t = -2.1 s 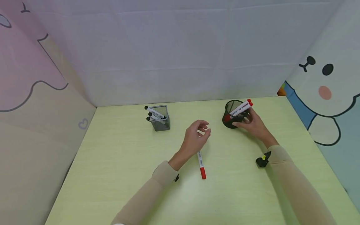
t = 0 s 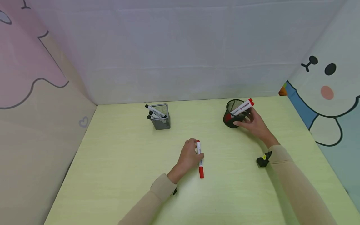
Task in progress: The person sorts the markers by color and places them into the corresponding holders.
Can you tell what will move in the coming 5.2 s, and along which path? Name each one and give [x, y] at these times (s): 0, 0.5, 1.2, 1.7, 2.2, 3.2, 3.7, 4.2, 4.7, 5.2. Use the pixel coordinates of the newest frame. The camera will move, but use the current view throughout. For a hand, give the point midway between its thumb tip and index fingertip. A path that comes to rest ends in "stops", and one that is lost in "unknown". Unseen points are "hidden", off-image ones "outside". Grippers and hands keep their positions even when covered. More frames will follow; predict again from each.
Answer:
white marker with red cap: [200, 159] [199, 159] [202, 152] [206, 146] [210, 136] [217, 122] [220, 113] [223, 105] [227, 99] [238, 96]
left hand: [199, 148] [199, 147] [202, 140] [205, 134] [208, 125] [214, 112] [217, 103] [220, 96] [227, 91] [238, 89]

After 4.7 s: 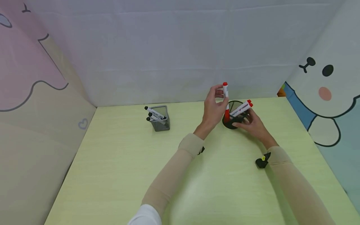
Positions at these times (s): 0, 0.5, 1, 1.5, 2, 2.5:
white marker with red cap: [226, 101] [236, 97] [239, 100] [238, 104] [241, 108] [240, 108]
left hand: [226, 92] [237, 90] [240, 94] [240, 100] [242, 106] [242, 108]

